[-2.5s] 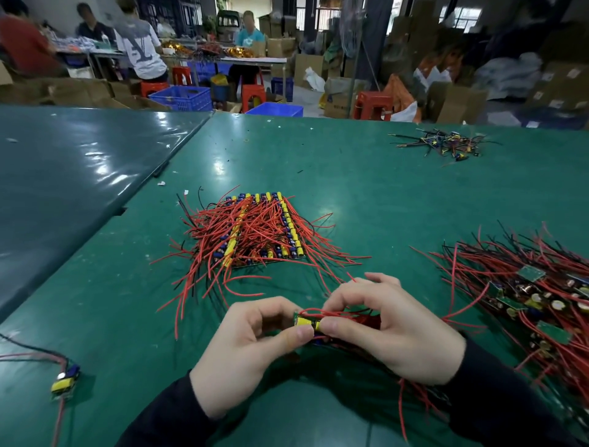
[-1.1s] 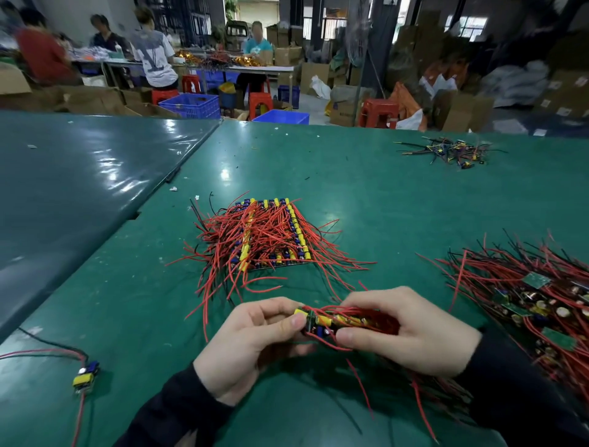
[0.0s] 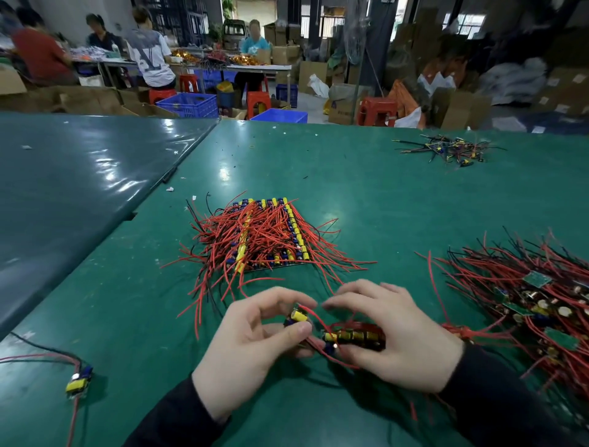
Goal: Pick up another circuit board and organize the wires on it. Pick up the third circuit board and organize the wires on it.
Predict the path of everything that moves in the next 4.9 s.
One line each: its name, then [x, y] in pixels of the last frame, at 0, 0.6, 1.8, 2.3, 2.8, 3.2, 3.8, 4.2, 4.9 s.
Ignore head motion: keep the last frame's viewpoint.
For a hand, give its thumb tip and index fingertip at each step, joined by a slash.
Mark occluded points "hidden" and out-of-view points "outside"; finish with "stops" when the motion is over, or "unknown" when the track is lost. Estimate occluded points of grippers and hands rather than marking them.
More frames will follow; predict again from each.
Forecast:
strip of joined circuit boards with red wires: [370, 338] [373, 310] stops
small circuit board with red and black wires: [297, 320] [205, 268] [328, 307] [325, 324] [323, 342] [320, 358] [317, 350] [324, 361] [325, 377]
small circuit board with red and black wires: [330, 342] [310, 296] stops
left hand: [320, 329]/[316, 304] [219, 263]/[219, 257] [327, 303]/[328, 291] unknown
right hand: [337, 347]/[319, 310] [367, 302]/[359, 306] [370, 319]/[336, 312] unknown

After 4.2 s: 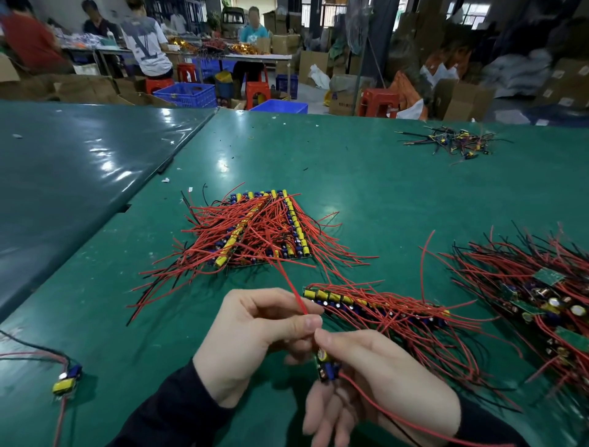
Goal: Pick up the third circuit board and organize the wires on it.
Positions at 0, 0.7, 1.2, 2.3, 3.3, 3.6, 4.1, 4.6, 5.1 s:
small circuit board with red and black wires: [325, 364] [326, 380] [323, 388] [319, 402] [355, 301] [359, 303] [356, 314] [331, 324] [330, 317]
left hand: [324, 330]/[324, 320] [305, 307]/[311, 302] [286, 291]/[295, 283] [254, 264]/[271, 272] [310, 296]/[346, 338] [290, 285]/[315, 321] [335, 337]/[343, 309] [324, 314]/[332, 307] [324, 311]/[328, 308]
right hand: [305, 330]/[279, 366] [303, 348]/[303, 404] [292, 352]/[305, 412] [284, 361]/[299, 423] [345, 307]/[329, 287] [339, 318]/[335, 294] [326, 320]/[342, 307] [321, 341]/[321, 312] [327, 336]/[320, 320]

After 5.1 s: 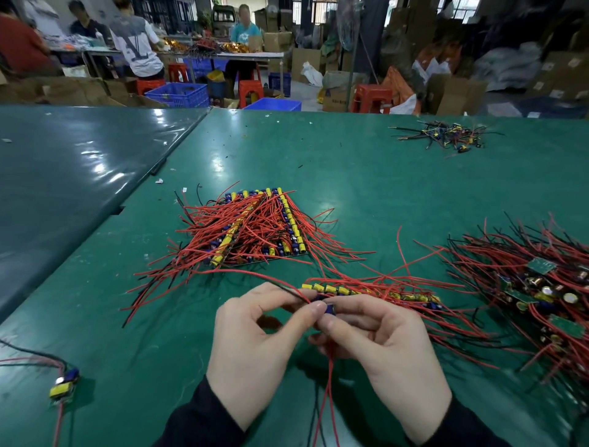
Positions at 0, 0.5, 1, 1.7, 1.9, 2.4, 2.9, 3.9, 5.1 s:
small circuit board with red and black wires: [327, 312] [320, 336] [320, 338] [324, 347] [327, 357] [331, 369] [338, 357] [336, 363] [333, 376]
left hand: [321, 305]/[325, 303] [313, 305]/[325, 298] [320, 307]/[325, 288] [335, 328]/[330, 302] [325, 336]/[331, 323] [290, 291]/[307, 287] [281, 282]/[296, 305] [266, 270]/[247, 300] [249, 259]/[260, 262]
right hand: [324, 330]/[318, 314] [314, 347]/[306, 340] [322, 338]/[307, 326] [310, 336]/[307, 338] [310, 340]/[304, 347] [303, 337]/[308, 364] [307, 335]/[319, 367] [302, 345]/[316, 369] [305, 345]/[313, 378]

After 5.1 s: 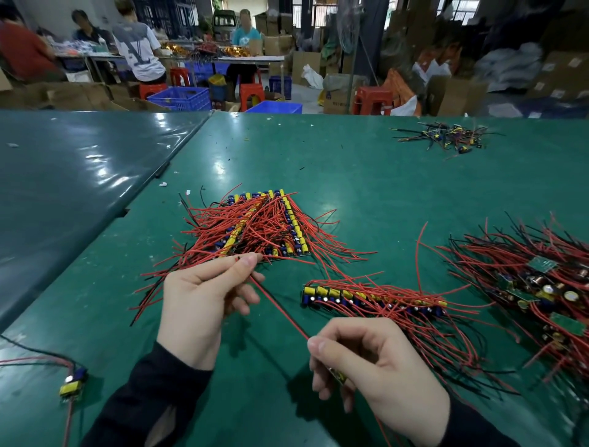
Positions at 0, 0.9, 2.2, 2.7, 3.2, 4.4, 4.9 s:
strip of joined circuit boards with red wires: [375, 301] [375, 301] hidden [371, 307] [377, 316] [403, 310] [403, 310]
small circuit board with red and black wires: [337, 372] hidden outside stops
small circuit board with red and black wires: [308, 295] [308, 295] hidden [313, 314] [325, 321] [315, 323] hidden

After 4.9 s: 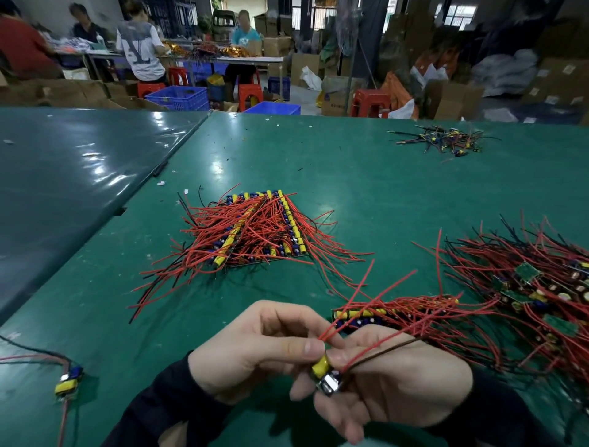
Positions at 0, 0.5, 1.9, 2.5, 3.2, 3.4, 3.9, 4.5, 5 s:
small circuit board with red and black wires: hidden hidden [329, 371] [322, 388] [325, 395] [324, 395] [334, 310] [337, 283] [313, 296]

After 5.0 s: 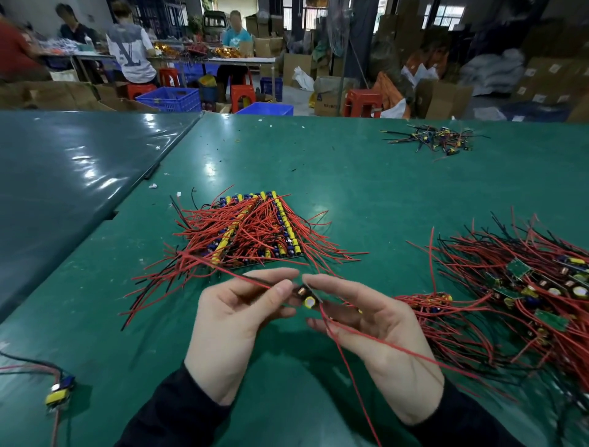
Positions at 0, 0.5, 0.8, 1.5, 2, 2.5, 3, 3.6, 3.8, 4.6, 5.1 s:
small circuit board with red and black wires: [307, 298] [299, 307] [318, 330] [310, 331] [313, 331] [322, 329] [322, 331] [330, 347] [335, 353] [333, 363] [331, 371]
left hand: [291, 294]/[299, 278] [290, 289]/[291, 276] [322, 313]/[317, 305] [314, 303]/[322, 301] [308, 310]/[317, 307] [309, 311]/[317, 316] [315, 317]/[316, 323] [320, 321]/[315, 319] [324, 338]/[315, 331] [307, 314]/[313, 312] [281, 291]/[285, 279]
right hand: [319, 329]/[306, 287] [333, 320]/[311, 302] [314, 328]/[299, 330] [307, 338]/[296, 344] [305, 335]/[302, 347] [306, 325]/[306, 341] [312, 339]/[307, 339] [310, 327]/[316, 347] [311, 333]/[321, 359] [301, 336]/[314, 368] [299, 346]/[315, 377]

